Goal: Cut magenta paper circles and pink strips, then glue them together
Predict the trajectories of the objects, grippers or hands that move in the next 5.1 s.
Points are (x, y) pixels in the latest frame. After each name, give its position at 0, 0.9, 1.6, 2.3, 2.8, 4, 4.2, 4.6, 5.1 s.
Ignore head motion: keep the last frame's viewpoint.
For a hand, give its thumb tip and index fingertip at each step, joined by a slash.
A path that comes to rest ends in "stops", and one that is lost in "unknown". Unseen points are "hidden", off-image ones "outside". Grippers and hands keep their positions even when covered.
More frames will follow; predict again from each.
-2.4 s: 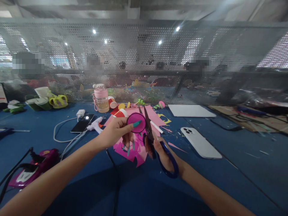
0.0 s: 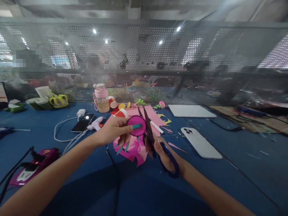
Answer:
left hand: (141, 130)/(129, 135) (141, 128)/(129, 133) (140, 126)/(135, 127) (143, 127)/(139, 122) (143, 127)/(138, 124) (141, 129)/(134, 129) (140, 128)/(133, 129) (140, 130)/(134, 130) (139, 132)/(137, 130)

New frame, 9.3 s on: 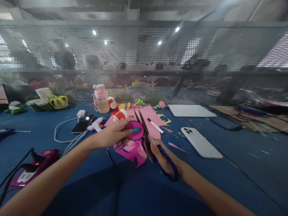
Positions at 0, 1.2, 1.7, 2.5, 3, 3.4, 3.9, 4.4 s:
blue-handled scissors: (152, 144) (153, 142) (153, 142) (153, 142) (153, 142) (153, 142) (154, 139) (158, 138)
left hand: (137, 131)/(134, 133) (140, 126)/(136, 126) (142, 128)/(135, 128) (141, 127)/(135, 128) (138, 129)/(133, 129) (139, 130)/(133, 129) (137, 131)/(132, 131) (142, 129)/(140, 129)
right hand: (150, 138)/(148, 151) (157, 136)/(147, 152) (156, 136)/(148, 153) (155, 136)/(150, 152) (154, 136)/(150, 151) (153, 137)/(151, 152) (153, 134)/(151, 150) (147, 133)/(146, 144)

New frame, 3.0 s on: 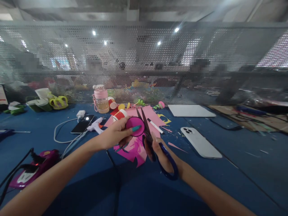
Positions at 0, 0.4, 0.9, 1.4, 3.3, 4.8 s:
blue-handled scissors: (153, 142) (153, 142) (154, 139) (157, 138) (165, 131) (164, 132)
magenta paper circle: (135, 127) (135, 127) (133, 127) (137, 128) (127, 130) (130, 126)
left hand: (138, 129)/(132, 129) (138, 130)/(133, 129) (136, 132)/(131, 131) (142, 129)/(139, 130) (130, 132)/(126, 116) (141, 142)/(146, 129)
right hand: (153, 136)/(150, 151) (153, 137)/(150, 153) (152, 134)/(151, 150) (147, 133)/(146, 144) (158, 121)/(159, 132) (155, 123)/(158, 136)

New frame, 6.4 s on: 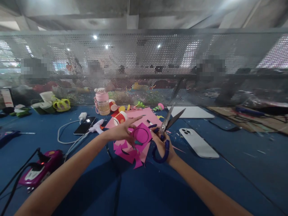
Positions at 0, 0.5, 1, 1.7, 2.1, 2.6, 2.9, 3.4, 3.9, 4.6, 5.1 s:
blue-handled scissors: (164, 134) (160, 136) (162, 135) (159, 137) (152, 144) (154, 142) (155, 142) (156, 142) stops
magenta paper piece with drawn circle: (142, 134) (138, 124) (142, 123) (138, 115) (136, 115) (141, 119) (141, 119) (141, 119) (142, 119) stops
left hand: (135, 145)/(144, 121) (139, 120)/(131, 115) (140, 125)/(133, 110) (139, 116)/(134, 113) (140, 115)/(135, 114) (144, 122)/(141, 126) (145, 122)/(142, 125) (146, 123)/(143, 126) (147, 123)/(144, 126) (145, 123)/(142, 133) (148, 125)/(144, 133)
right hand: (147, 129)/(148, 130) (149, 130)/(147, 137) (147, 130)/(148, 137) (146, 131)/(147, 136) (139, 139)/(144, 143) (143, 136)/(145, 143) (145, 135)/(148, 144) (146, 135)/(148, 143) (146, 136)/(149, 144) (147, 133)/(148, 141) (147, 135)/(149, 141)

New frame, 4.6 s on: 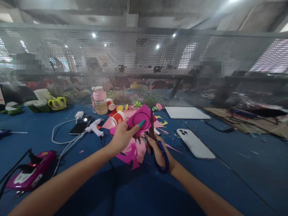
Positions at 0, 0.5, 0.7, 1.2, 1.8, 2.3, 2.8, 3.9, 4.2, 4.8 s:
left hand: (143, 124)/(140, 134) (147, 125)/(142, 134) (147, 125)/(141, 135) (144, 124)/(137, 136) (141, 125)/(135, 138) (142, 125)/(133, 136) (141, 125)/(131, 136) (140, 126)/(130, 135) (140, 127)/(129, 136) (139, 129)/(127, 136)

